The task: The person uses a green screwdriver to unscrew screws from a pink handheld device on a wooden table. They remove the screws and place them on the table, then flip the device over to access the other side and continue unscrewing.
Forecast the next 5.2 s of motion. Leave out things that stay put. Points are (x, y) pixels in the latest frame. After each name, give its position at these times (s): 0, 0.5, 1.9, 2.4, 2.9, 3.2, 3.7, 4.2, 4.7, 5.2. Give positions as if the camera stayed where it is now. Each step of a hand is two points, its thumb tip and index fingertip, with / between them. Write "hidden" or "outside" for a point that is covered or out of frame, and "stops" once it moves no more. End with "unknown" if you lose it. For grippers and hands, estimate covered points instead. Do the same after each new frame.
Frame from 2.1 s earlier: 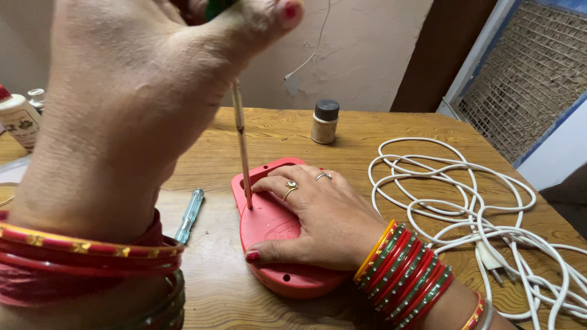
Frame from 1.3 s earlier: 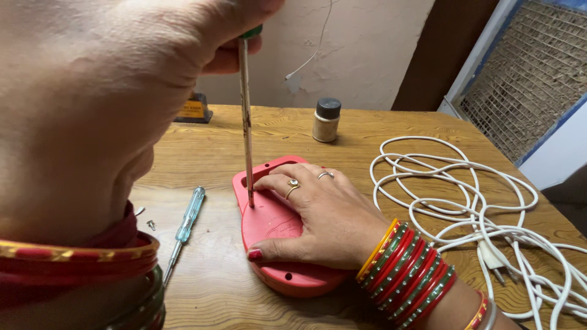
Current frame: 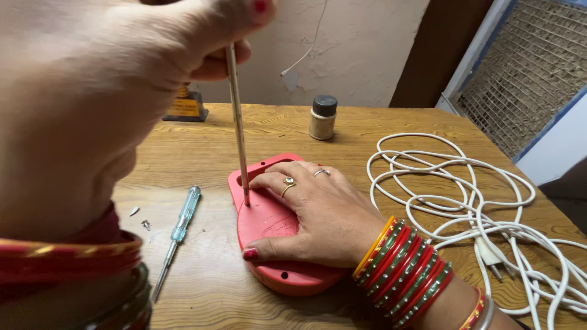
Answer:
long green-handled screwdriver: (233, 78) (231, 75) (234, 77) (230, 75) (226, 78) (234, 77) (241, 77) (235, 71) (228, 78) (243, 72)
left hand: (252, 1)/(247, 29) outside outside/(241, 8) outside outside outside outside outside outside (250, 2)/(262, 3)

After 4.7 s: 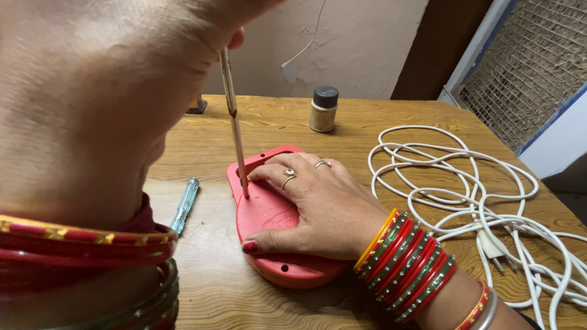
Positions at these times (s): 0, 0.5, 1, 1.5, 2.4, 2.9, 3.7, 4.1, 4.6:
long green-handled screwdriver: (225, 66) (240, 58) (226, 62) (242, 57) (238, 61) (237, 62) (226, 59) (210, 82) (241, 74)
left hand: outside outside outside outside outside/(261, 16) outside outside/(241, 18) outside/(215, 24) outside
right hand: (253, 248)/(257, 177) (253, 248)/(256, 176) (253, 248)/(259, 175) (252, 248)/(255, 178) (252, 248)/(257, 174) (252, 248)/(257, 175) (249, 245)/(261, 172) (245, 243)/(263, 174) (240, 238)/(266, 169)

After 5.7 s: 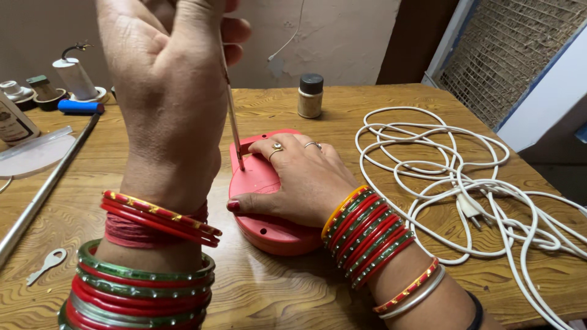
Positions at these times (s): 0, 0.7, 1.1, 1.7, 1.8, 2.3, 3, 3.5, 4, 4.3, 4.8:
long green-handled screwdriver: (223, 57) (220, 68) (217, 73) (215, 63) (218, 68) (213, 57) (211, 60) (215, 64) (205, 61) (218, 58) (216, 59)
left hand: outside outside/(215, 4) outside outside outside outside/(211, 6) outside/(211, 6) outside/(215, 11) outside outside outside

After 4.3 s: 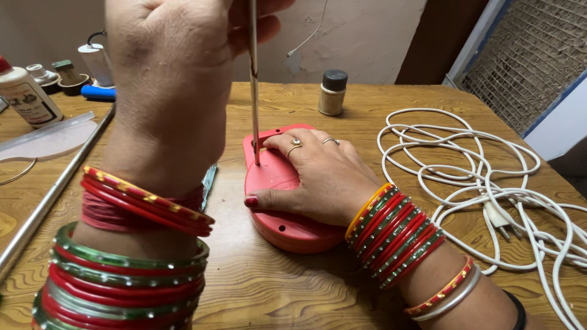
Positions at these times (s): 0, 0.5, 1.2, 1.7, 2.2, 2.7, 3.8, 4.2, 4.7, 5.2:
long green-handled screwdriver: (253, 48) (251, 49) (246, 49) (246, 48) outside outside (199, 141) (202, 155) (202, 132) (202, 132)
left hand: outside outside outside outside outside outside (197, 153)/(199, 149) (194, 161)/(195, 160) (246, 149)/(235, 167) (260, 159)/(242, 184)
right hand: (252, 201)/(270, 143) (253, 200)/(270, 143) (253, 201)/(269, 143) (254, 201)/(270, 143) (254, 201)/(266, 143) (251, 204)/(265, 142) (255, 208)/(268, 148) (255, 208)/(268, 148) (261, 204)/(272, 147) (318, 163)/(339, 157)

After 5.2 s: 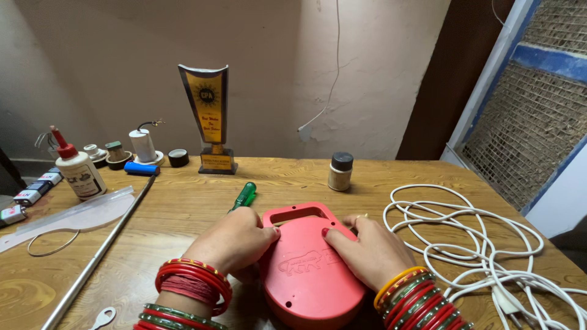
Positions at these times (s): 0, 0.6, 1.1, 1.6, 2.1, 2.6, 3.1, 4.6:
pink round extension reel with handle: (309, 261) (313, 227) (294, 195) (275, 203) (318, 193) (319, 250) (316, 271) (313, 281)
left hand: (275, 229)/(258, 252) (277, 193)/(280, 203) (261, 186)/(285, 184) (251, 176)/(275, 174) (253, 181)/(282, 187) (274, 189)/(282, 201) (279, 224)/(277, 233) (219, 237)/(202, 241)
right hand: (328, 232)/(346, 225) (333, 208)/(343, 192) (291, 222)/(317, 171) (289, 234)/(283, 191) (324, 200)/(347, 162) (337, 209)/(319, 205) (334, 228)/(330, 214) (291, 276)/(293, 221)

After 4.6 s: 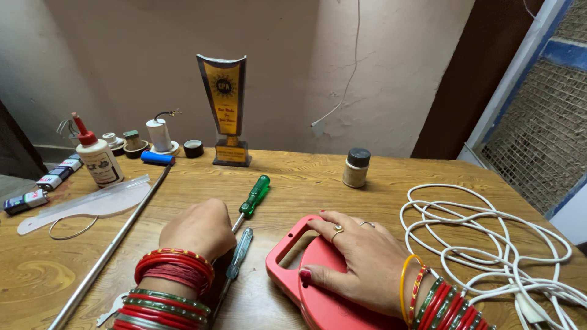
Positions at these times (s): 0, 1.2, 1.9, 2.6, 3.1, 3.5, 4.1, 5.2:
long green-handled screwdriver: (235, 227) (235, 134) (255, 132) (278, 137) (256, 141) (267, 134) (286, 123) (288, 120)
pink round extension reel with handle: (330, 278) (324, 267) stops
left hand: (237, 229)/(220, 233) (214, 105)/(245, 136) (244, 108)/(266, 143) (269, 117)/(282, 159) (256, 125)/(278, 155) (268, 120)/(287, 130) (301, 63)/(286, 52) (297, 29)/(284, 108)
right hand: (309, 271)/(311, 216) (313, 283)/(303, 229) (310, 282)/(300, 228) (302, 282)/(290, 234) (307, 279)/(303, 230) (306, 281)/(301, 236) stops

